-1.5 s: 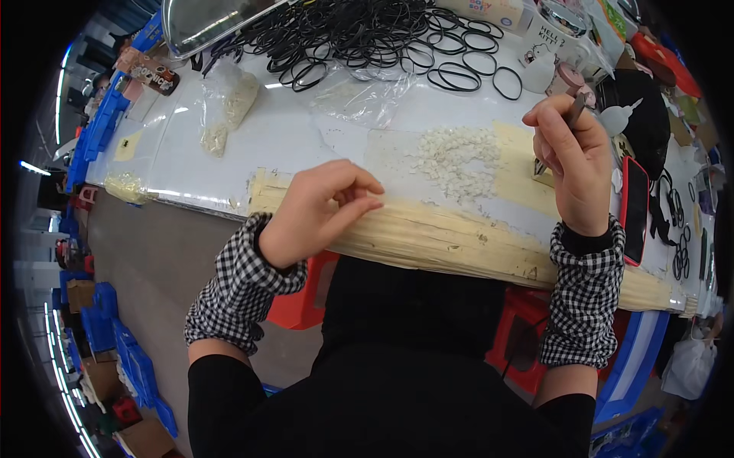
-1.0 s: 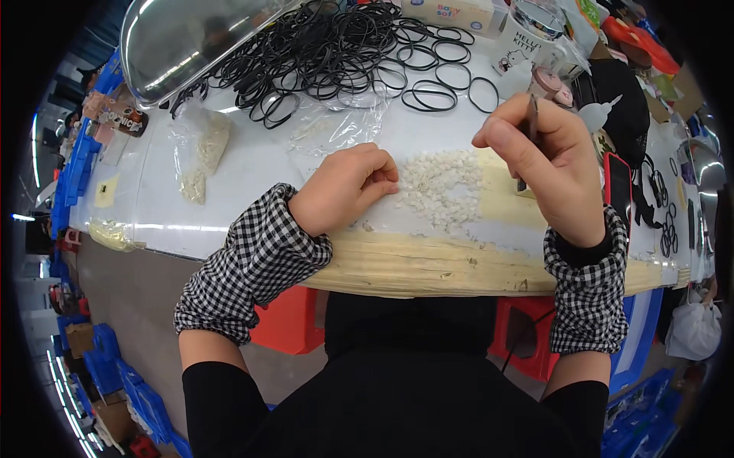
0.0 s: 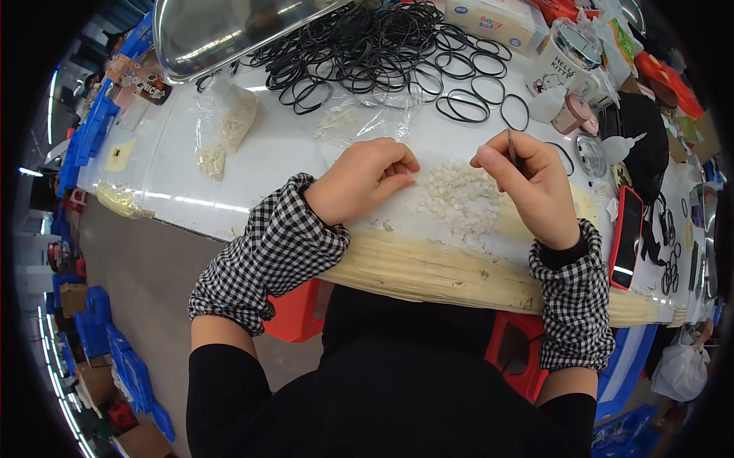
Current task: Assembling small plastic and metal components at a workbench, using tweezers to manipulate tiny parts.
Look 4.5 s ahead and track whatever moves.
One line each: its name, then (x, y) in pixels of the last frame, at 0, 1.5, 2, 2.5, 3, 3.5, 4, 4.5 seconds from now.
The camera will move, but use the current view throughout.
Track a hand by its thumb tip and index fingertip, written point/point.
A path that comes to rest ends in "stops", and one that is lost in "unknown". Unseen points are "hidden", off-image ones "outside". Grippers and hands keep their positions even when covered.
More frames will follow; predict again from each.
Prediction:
metal blade tool with black grip: (514, 155) (510, 158) (499, 174) (496, 176) (499, 163) (486, 174) stops
left hand: (414, 182)/(412, 171) (421, 169)/(417, 164) (446, 157)/(451, 139) (444, 159)/(453, 162) (442, 150)/(454, 160) (441, 156)/(450, 166) (442, 159)/(451, 168) (443, 162)/(452, 171)
right hand: (481, 156)/(477, 163) (476, 161)/(482, 165) (474, 175)/(475, 161) (468, 180)/(474, 164) (463, 176)/(478, 164) (448, 178)/(480, 188) (448, 181)/(481, 198) (449, 184)/(481, 197)

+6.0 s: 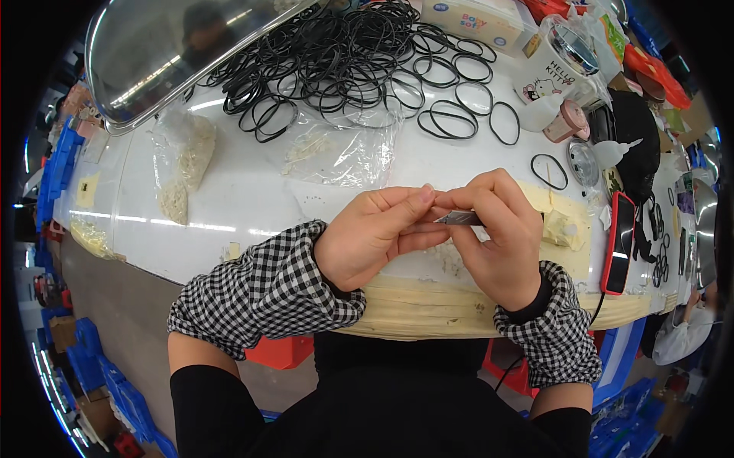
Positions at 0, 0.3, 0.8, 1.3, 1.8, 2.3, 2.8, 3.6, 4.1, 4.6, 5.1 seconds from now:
metal blade tool with black grip: (473, 219) (478, 220) (494, 214) (475, 205) (468, 212) (468, 216) (477, 214) (489, 211) (462, 229) (491, 211) (496, 213)
tiny white plastic part: (435, 195) (441, 199) (444, 204) (440, 205) (441, 209) (443, 211) (443, 212) (423, 185) hidden hidden hidden
left hand: (425, 190)/(450, 201) (424, 197)/(444, 205) (427, 196)/(437, 206) (425, 193)/(432, 206) (428, 201)/(436, 213) (427, 204)/(434, 213) (429, 205)/(435, 215) (413, 178)/(417, 190) (410, 180)/(412, 186) (434, 208)/(446, 214) (430, 200)/(440, 207)
right hand: (459, 217)/(451, 199) (467, 216)/(458, 198) (463, 217)/(457, 197) (443, 219)/(465, 215) (433, 221)/(463, 222) (433, 226)/(460, 229) unknown

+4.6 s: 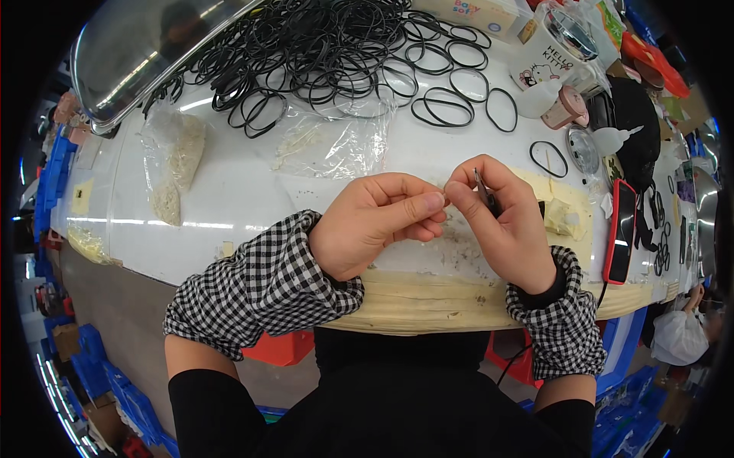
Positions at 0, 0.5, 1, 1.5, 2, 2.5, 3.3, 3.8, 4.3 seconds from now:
metal blade tool with black grip: (489, 198) (494, 199) (495, 205) (493, 214) (480, 196) (466, 202) (466, 205) (470, 216) (478, 204)
tiny white plastic part: (445, 196) (439, 189) (441, 188) (439, 190) (439, 194) (439, 200) (441, 204) (435, 182) hidden
left hand: (429, 196)/(442, 202) (424, 188)/(435, 195) (425, 186)/(434, 196) (428, 181)/(439, 195) (426, 183)/(436, 204) (426, 188)/(438, 207) (428, 194)/(440, 213) (426, 174)/(433, 193) (385, 146)/(406, 151)
right hand: (451, 190)/(454, 190) (449, 202)/(449, 189) (456, 200)/(448, 182) (456, 211)/(451, 195) (440, 213)/(466, 207) (429, 213)/(460, 215) (432, 218)/(457, 219) (433, 229)/(464, 229) (453, 205)/(468, 198)

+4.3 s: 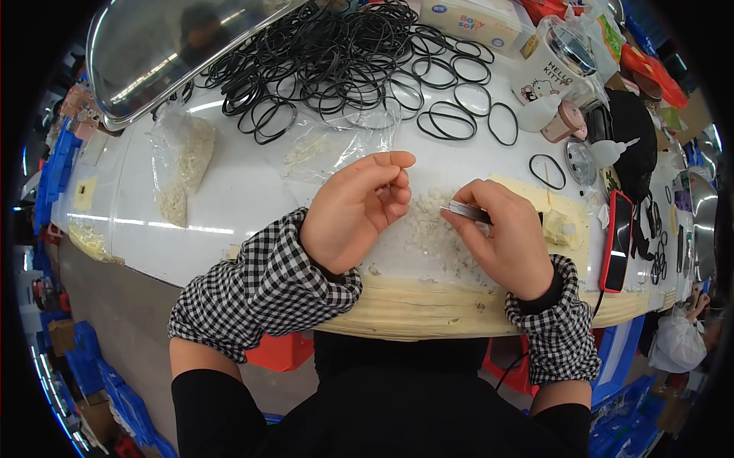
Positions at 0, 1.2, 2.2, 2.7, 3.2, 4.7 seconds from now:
metal blade tool with black grip: (477, 214) (476, 201) hidden hidden hidden (490, 148)
flat clear plastic bag with a few parts: (341, 143) (341, 143) (320, 135) (287, 162) (308, 157) (396, 147)
left hand: (390, 157)/(410, 162) (515, 435)/(521, 414) (370, 158)/(380, 140) (241, 158)/(279, 144) (224, 102)/(326, 110) (343, 155)/(352, 139)
right hand: (453, 215)/(468, 208) (456, 200)/(472, 185) (372, 125)/(372, 115) (310, 158)/(315, 149) (321, 149)/(324, 139) (472, 7)/(474, 6)

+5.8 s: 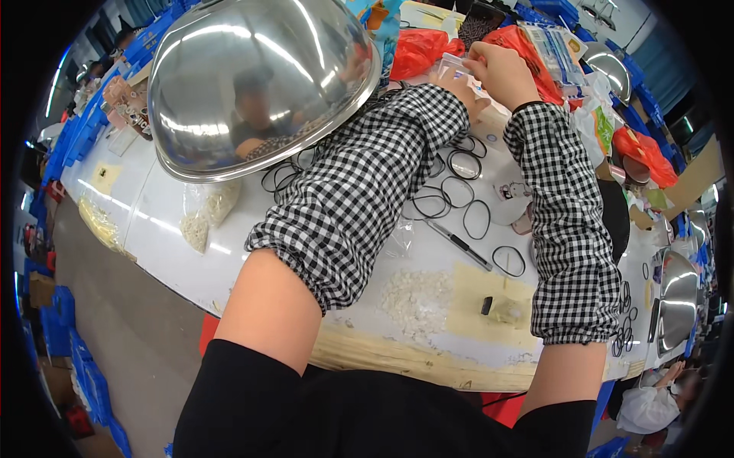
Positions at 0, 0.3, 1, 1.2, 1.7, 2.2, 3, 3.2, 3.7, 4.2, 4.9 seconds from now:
white tissue: hidden (470, 107) (429, 187) (412, 203) (404, 215) (402, 224) (393, 230) (397, 232) (378, 224) (356, 254) (386, 389)
plastic tissue box with lid: (479, 92) (483, 105) (467, 96) (464, 94) (469, 101) (477, 96) (468, 98) (470, 98) (473, 98) (466, 124) (466, 124)
left hand: (488, 106)/(469, 101) (468, 96)/(462, 87) (421, 191)/(408, 186) (394, 207)/(387, 200) (387, 220)/(384, 212) (383, 229)/(380, 221) (370, 233)/(371, 227) (373, 236)/(373, 229) (353, 225)/(358, 219) (328, 245)/(332, 210) (341, 399)/(348, 375)
right hand: (469, 61)/(475, 60) (467, 65)/(472, 65) (460, 102)/(464, 84) (461, 106)/(466, 77) (485, 81)/(487, 80) (437, 106)/(461, 92) (447, 104)/(460, 86) (457, 89)/(471, 81) (449, 98)/(458, 94) (389, 271)/(377, 199) (445, 420)/(454, 406)

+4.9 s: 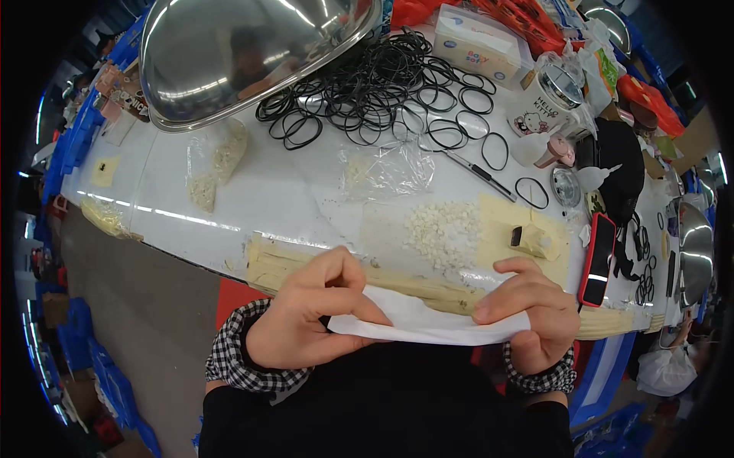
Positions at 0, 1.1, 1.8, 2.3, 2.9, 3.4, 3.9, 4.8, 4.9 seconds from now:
white tissue: (427, 324) (510, 430) (432, 438) (434, 266) (369, 415) (422, 404) (425, 414) (472, 393) (498, 305)
left hand: (374, 345)/(380, 314) (539, 393)/(574, 401) (464, 422)/(534, 398) (397, 251)/(401, 213) (391, 456)/(392, 449) (442, 442)/(439, 432) (455, 370)/(434, 370) (439, 379)/(447, 358) (437, 317)/(436, 290)
right hand: (501, 350)/(503, 339) (606, 450)/(530, 430) (602, 441)/(538, 419) (499, 279)/(494, 260) (603, 428)/(559, 447) (562, 373)/(580, 352) (541, 447)/(552, 453) (528, 338)/(522, 363) (493, 312)/(515, 319)

